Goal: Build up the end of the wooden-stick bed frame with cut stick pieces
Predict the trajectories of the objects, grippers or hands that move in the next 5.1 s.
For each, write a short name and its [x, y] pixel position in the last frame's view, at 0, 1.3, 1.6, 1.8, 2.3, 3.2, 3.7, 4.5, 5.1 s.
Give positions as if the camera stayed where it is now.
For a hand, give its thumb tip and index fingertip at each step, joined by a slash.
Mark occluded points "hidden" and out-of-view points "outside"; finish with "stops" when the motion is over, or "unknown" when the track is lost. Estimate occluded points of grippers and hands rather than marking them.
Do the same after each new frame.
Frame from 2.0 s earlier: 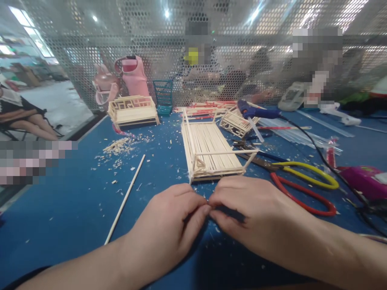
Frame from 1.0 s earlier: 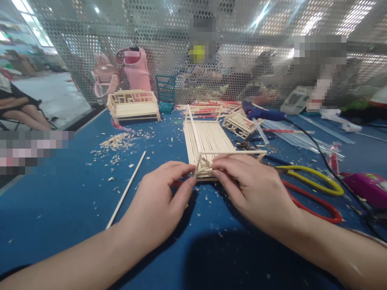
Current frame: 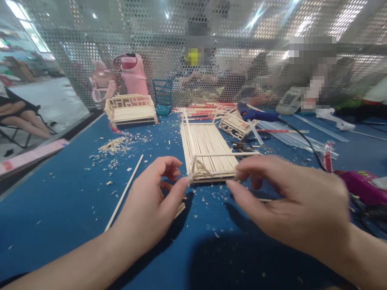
short wooden stick piece: hidden [200, 169] [199, 168] [199, 168] [208, 164] [284, 162] [230, 191] [182, 217] [182, 217]
left hand: [187, 175]/[182, 169] [194, 168]/[182, 142] [193, 168]/[181, 142] [193, 168]/[181, 142] [185, 168]/[179, 141] [137, 127]/[133, 133] [178, 214]/[179, 214] [174, 192]/[177, 202] [182, 173]/[180, 153]
right hand: [238, 171]/[235, 174] [212, 172]/[205, 174] [210, 171]/[205, 175] [210, 171]/[207, 175] [225, 173]/[213, 175] [294, 152]/[316, 167] [236, 224]/[209, 226] [208, 240]/[204, 214] [228, 175]/[220, 182]

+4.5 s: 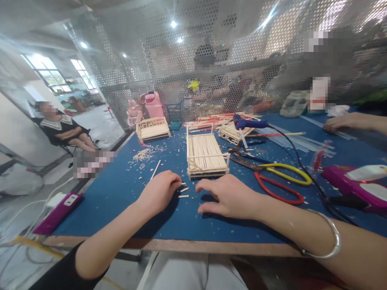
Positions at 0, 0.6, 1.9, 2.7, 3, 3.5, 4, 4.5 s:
scissors with red and yellow handles: [271, 175] [271, 175] [271, 175] [271, 175] [271, 175] [266, 174] [264, 198] [258, 257]
very short wooden stick piece: [183, 184] hidden [198, 167] [197, 197] [201, 206] [218, 231] [206, 209] [217, 207]
left hand: [180, 182]/[182, 188] [181, 168]/[180, 157] [195, 168]/[184, 147] [192, 192]/[196, 190] [199, 205]/[204, 218] [218, 232]/[221, 239] [204, 207]/[210, 231] [213, 210]/[228, 229]
right hand: [197, 207]/[197, 194] [208, 169]/[205, 173] [205, 165]/[201, 167] [201, 197]/[202, 204] [208, 203]/[205, 207] [267, 176]/[266, 169] unknown

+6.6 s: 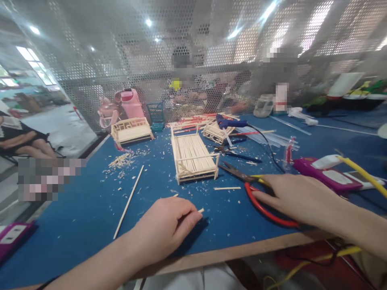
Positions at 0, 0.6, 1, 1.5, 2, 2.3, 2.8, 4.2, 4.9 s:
scissors with red and yellow handles: [256, 187] [252, 178] [252, 178] [252, 178] [252, 178] [252, 178] [252, 178] [252, 178] [291, 273]
very short wooden stick piece: [200, 211] [189, 163] [189, 166] [189, 168] [189, 168] [189, 168] [191, 168] [222, 260] [219, 220]
left hand: [200, 213]/[195, 229] [181, 163]/[182, 175] [178, 177]/[171, 154] [186, 172]/[173, 148] [186, 173]/[174, 148] [186, 174]/[173, 148] [188, 167]/[175, 147] [224, 264]/[229, 282] [220, 223]/[227, 238]
right hand: [252, 189]/[267, 190] [194, 165]/[193, 170] [198, 168]/[195, 173] [195, 171]/[194, 175] [195, 169]/[194, 173] [194, 169]/[191, 172] [196, 169]/[190, 170] [251, 195]/[248, 178] [274, 271]/[240, 233]

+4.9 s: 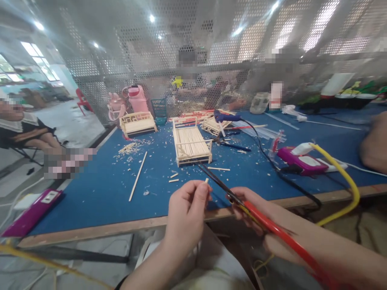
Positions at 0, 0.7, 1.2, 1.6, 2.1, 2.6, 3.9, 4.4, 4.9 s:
scissors with red and yellow handles: [254, 214] [238, 209] [243, 213] [258, 193] [238, 154] [231, 150] stops
very short wooden stick piece: [206, 181] [209, 186] [215, 191] [214, 194] [196, 192] hidden [185, 162] [187, 178] [191, 153]
left hand: [206, 181]/[211, 194] [206, 189]/[216, 202] [205, 195]/[220, 200] [211, 194]/[217, 201] [195, 191]/[199, 197] [191, 171]/[192, 175] [183, 162]/[181, 158] [183, 176]/[181, 189] [156, 140]/[161, 138]
right hand: [247, 222]/[224, 196] [235, 220]/[228, 203] [238, 220]/[239, 219] [249, 195]/[256, 204] [234, 161]/[246, 162] [190, 165]/[193, 172] [189, 161]/[186, 163] [185, 174]/[188, 182] [195, 152]/[193, 157]

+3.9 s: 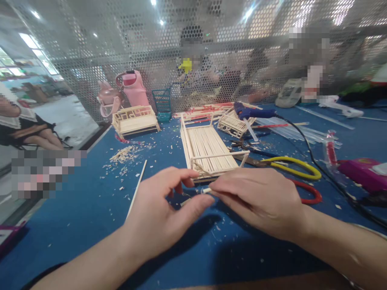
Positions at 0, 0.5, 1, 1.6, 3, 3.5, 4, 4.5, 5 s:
blue hot glue gun: [252, 112] [252, 112] [252, 112] [252, 112] [252, 112] [247, 107] [337, 74] [272, 185] [264, 179]
very short wooden stick piece: [207, 191] [216, 229] [212, 170] [204, 171] [214, 246] [196, 241] [180, 238] [188, 196] [191, 198]
left hand: [205, 193]/[201, 183] [209, 225]/[204, 249] [158, 148]/[165, 144] [203, 175]/[177, 137] [211, 232]/[214, 251] unknown
right hand: [215, 191]/[208, 193] [212, 221]/[217, 237] [220, 170]/[215, 176] [212, 169]/[208, 174] [221, 249]/[225, 255] [252, 96]/[252, 90] [343, 68]/[299, 103] [273, 183]/[258, 210] [262, 179]/[261, 220]

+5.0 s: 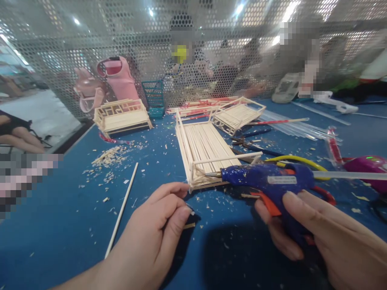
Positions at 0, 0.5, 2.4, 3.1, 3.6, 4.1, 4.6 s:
blue hot glue gun: [277, 185] [276, 185] [238, 107] [254, 111] stops
very short wooden stick piece: [192, 213] [192, 212] hidden [208, 206] [208, 173] [204, 174] [204, 173]
right hand: [284, 189]/[282, 239] [278, 188]/[267, 227] [251, 103]/[238, 99] [209, 209]/[208, 216] [220, 176]/[207, 178] [219, 174]/[209, 182] [217, 172]/[207, 176]

